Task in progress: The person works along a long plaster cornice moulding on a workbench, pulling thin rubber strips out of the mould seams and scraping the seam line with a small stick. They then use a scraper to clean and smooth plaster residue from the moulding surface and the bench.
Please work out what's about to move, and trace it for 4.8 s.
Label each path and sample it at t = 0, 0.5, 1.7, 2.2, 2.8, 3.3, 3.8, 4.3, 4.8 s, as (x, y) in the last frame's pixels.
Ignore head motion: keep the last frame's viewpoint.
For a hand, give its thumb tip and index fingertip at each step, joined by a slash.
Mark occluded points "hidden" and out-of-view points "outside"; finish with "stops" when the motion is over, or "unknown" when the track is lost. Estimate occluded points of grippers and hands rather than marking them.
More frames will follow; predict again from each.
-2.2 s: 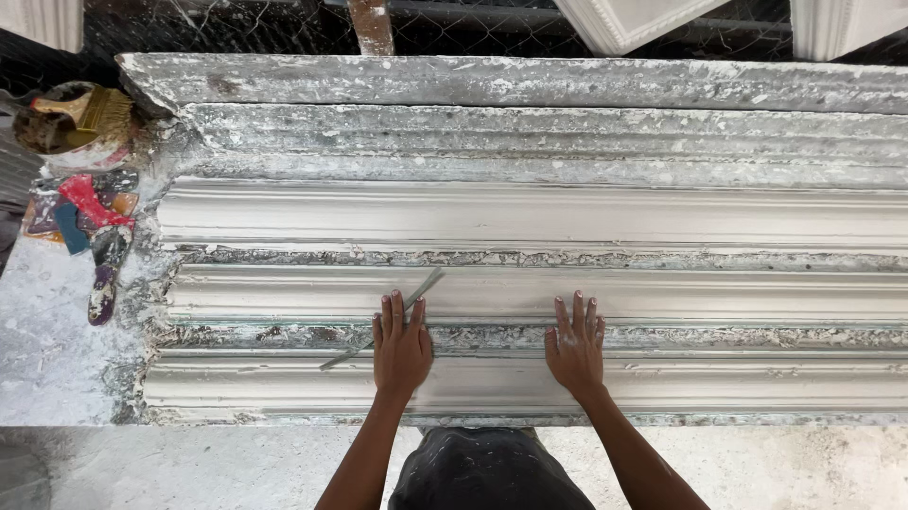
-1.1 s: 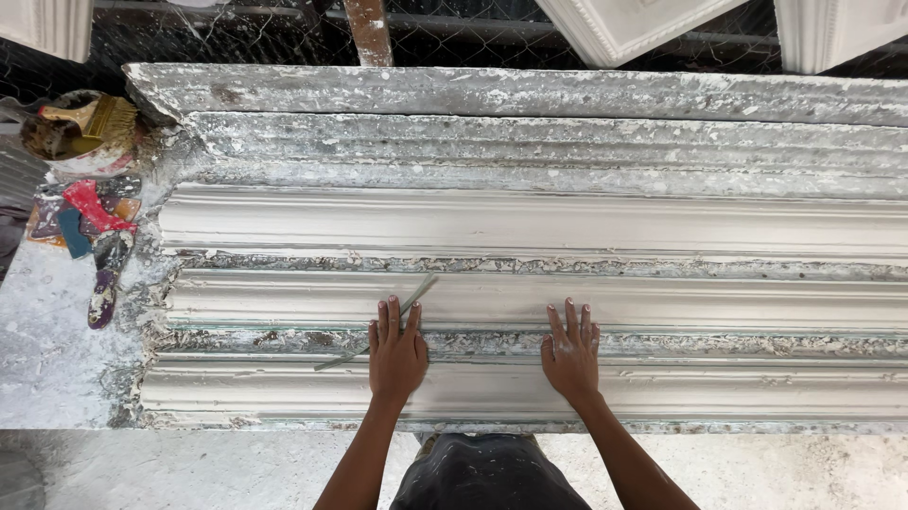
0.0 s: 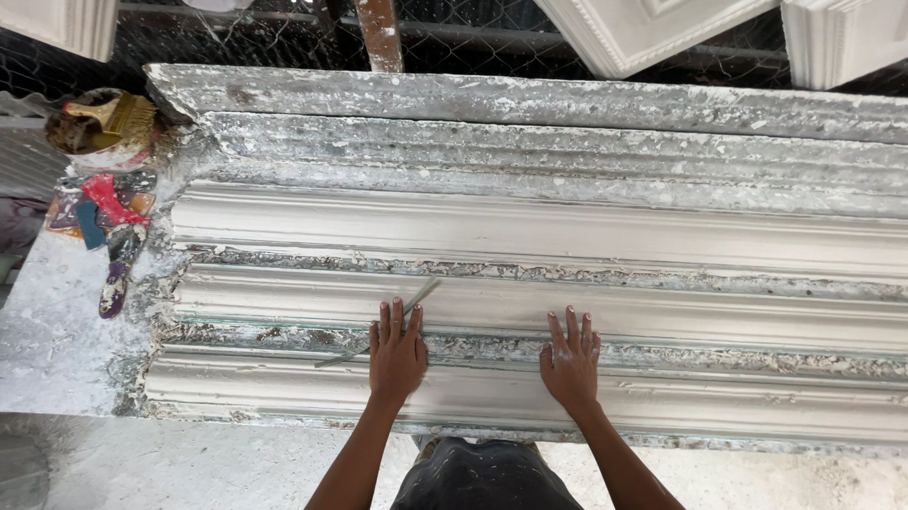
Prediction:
wide green plastic strip: (383, 327) (411, 304) (478, 361) (445, 372) (432, 350) (430, 356) (433, 365) (429, 364) (432, 371)
left hand: (418, 335)/(416, 305) (415, 303)/(412, 293) (486, 351)/(478, 348) (445, 356)/(450, 352) (429, 341)/(430, 333) (430, 333)/(431, 331) (430, 341)/(435, 345) (424, 343)/(426, 336) (429, 343)/(436, 345)
right hand: (546, 344)/(551, 311) (543, 344)/(545, 311) (487, 344)/(488, 340) (462, 359)/(459, 345) (449, 343)/(446, 340) (443, 343)/(445, 342) (447, 346)/(445, 348) stops

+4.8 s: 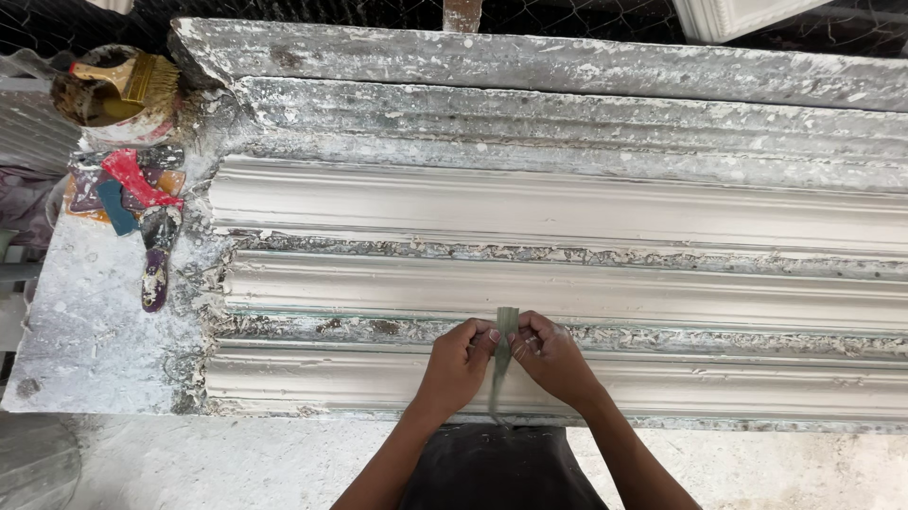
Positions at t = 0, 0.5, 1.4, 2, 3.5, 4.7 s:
wide green plastic strip: (501, 361) (509, 364) (519, 372) (681, 325) (512, 351) (663, 304)
thin green plastic strand: hidden hidden hidden (381, 287) (431, 288) (431, 288)
left hand: (498, 333)/(502, 334) (500, 339)/(497, 332) (505, 342)/(497, 341) (392, 298)/(397, 300) (500, 322)/(495, 313) (395, 272)/(399, 269)
right hand: (508, 340)/(509, 336) (503, 338)/(509, 332) (502, 341)/(506, 338) (732, 313)/(725, 311) (504, 320)/(510, 319) (702, 298)/(690, 299)

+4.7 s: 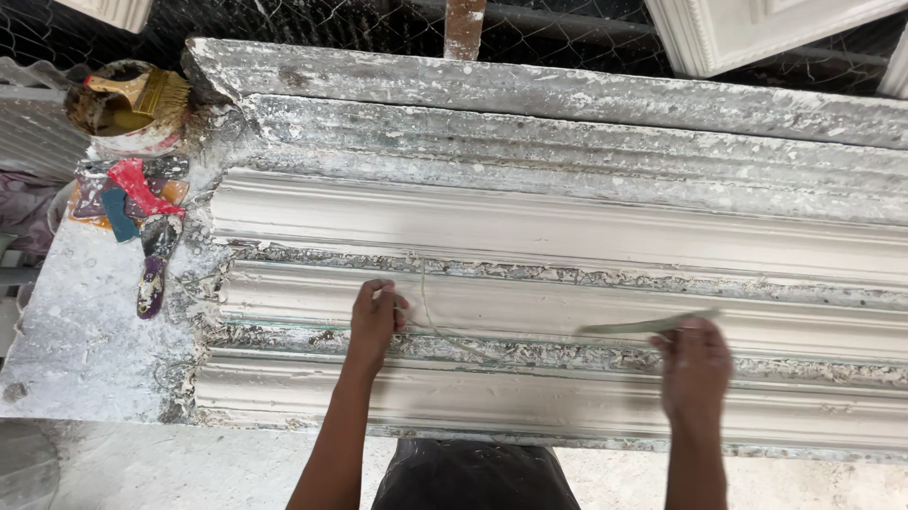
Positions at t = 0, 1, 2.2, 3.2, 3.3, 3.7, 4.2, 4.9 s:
wide green plastic strip: (653, 326) (506, 359) (649, 324) (514, 337) (504, 338) (502, 358) (522, 357) (625, 314)
thin green plastic strand: hidden hidden (379, 382) (347, 320) stops
thin green plastic strand: (397, 312) (497, 323) (398, 286) stops
left hand: (391, 287)/(395, 284) (505, 335)/(501, 329) (365, 298)/(374, 314) (457, 319)/(454, 301) (496, 335)/(493, 316) (505, 330)/(503, 322) (515, 328)/(508, 322) (498, 344)/(500, 346)
right hand: (691, 321)/(679, 322) (513, 336)/(518, 337) (713, 328)/(707, 327) (530, 334)/(525, 335) (519, 336)/(515, 336) (515, 334)/(513, 334) (520, 331)/(526, 327) (665, 275)/(661, 280)

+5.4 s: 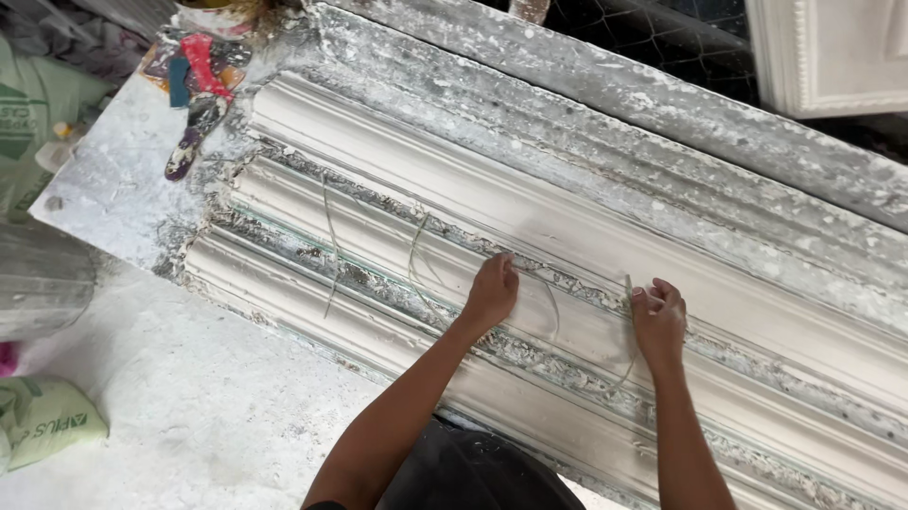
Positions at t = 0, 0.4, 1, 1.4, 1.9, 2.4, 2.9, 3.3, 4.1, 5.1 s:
thin green plastic strand: (335, 248) (335, 248) (335, 248) (354, 249) (340, 245) (349, 205) (345, 203) (340, 256) (332, 351) (400, 312)
thin green plastic strand: (426, 262) (414, 254) (293, 212) (292, 219) (256, 177) (322, 187) (316, 184) hidden hidden hidden
left hand: (511, 268)/(512, 256) (401, 245)/(404, 239) (331, 232)/(341, 234) (345, 263)/(357, 274) (326, 236)/(338, 244) (382, 249)/(384, 264) (380, 249)/(381, 256) (376, 235)/(387, 243) (364, 328)/(381, 318) (408, 298)/(425, 303)
right hand: (639, 291)/(654, 285) (571, 316)/(574, 305) (484, 299)/(485, 291) (371, 208)/(386, 207) (389, 200)/(384, 204) (420, 201)/(406, 196) (426, 206)/(411, 212) (426, 196)/(415, 200) (400, 221)/(394, 235) (462, 274)/(446, 286)

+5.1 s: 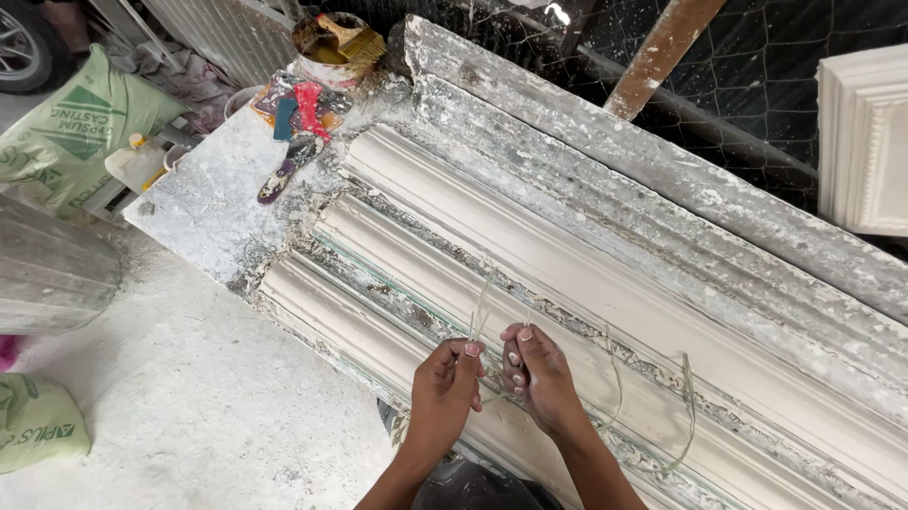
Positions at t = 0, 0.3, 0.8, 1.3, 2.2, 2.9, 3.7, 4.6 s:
thin green plastic strand: (494, 361) (499, 362) (503, 357) (506, 364) (508, 362) (508, 361) (531, 350) (528, 356)
left hand: (474, 348)/(486, 355) (491, 361)/(500, 365) (498, 366)/(508, 365) (496, 361)/(505, 361) (503, 362)/(509, 363) (508, 364)/(513, 360) (513, 375)/(517, 369) (504, 373)/(514, 381)
right hand: (525, 332)/(506, 341) (521, 336)/(499, 339) (511, 345)/(500, 350) (511, 346)/(498, 346) (515, 347)/(500, 350) (515, 353)/(506, 357) (547, 330)/(540, 337) (548, 340)/(530, 331)

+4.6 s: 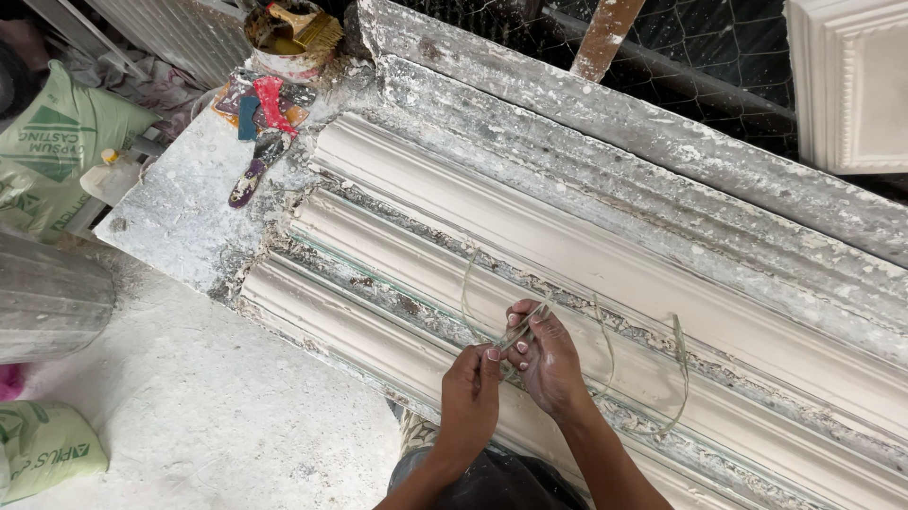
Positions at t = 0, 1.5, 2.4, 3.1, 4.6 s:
thin green plastic strand: (518, 333) (396, 355) (547, 380) (495, 378) (447, 413)
left hand: (494, 352)/(506, 359) (396, 379)/(411, 376) (530, 409)/(538, 416) (496, 406)/(488, 397) (412, 442)/(417, 427)
right hand: (537, 315)/(519, 308) (397, 338)/(376, 338) (563, 366)/(534, 363) (500, 338)/(496, 353) (461, 397)/(456, 402)

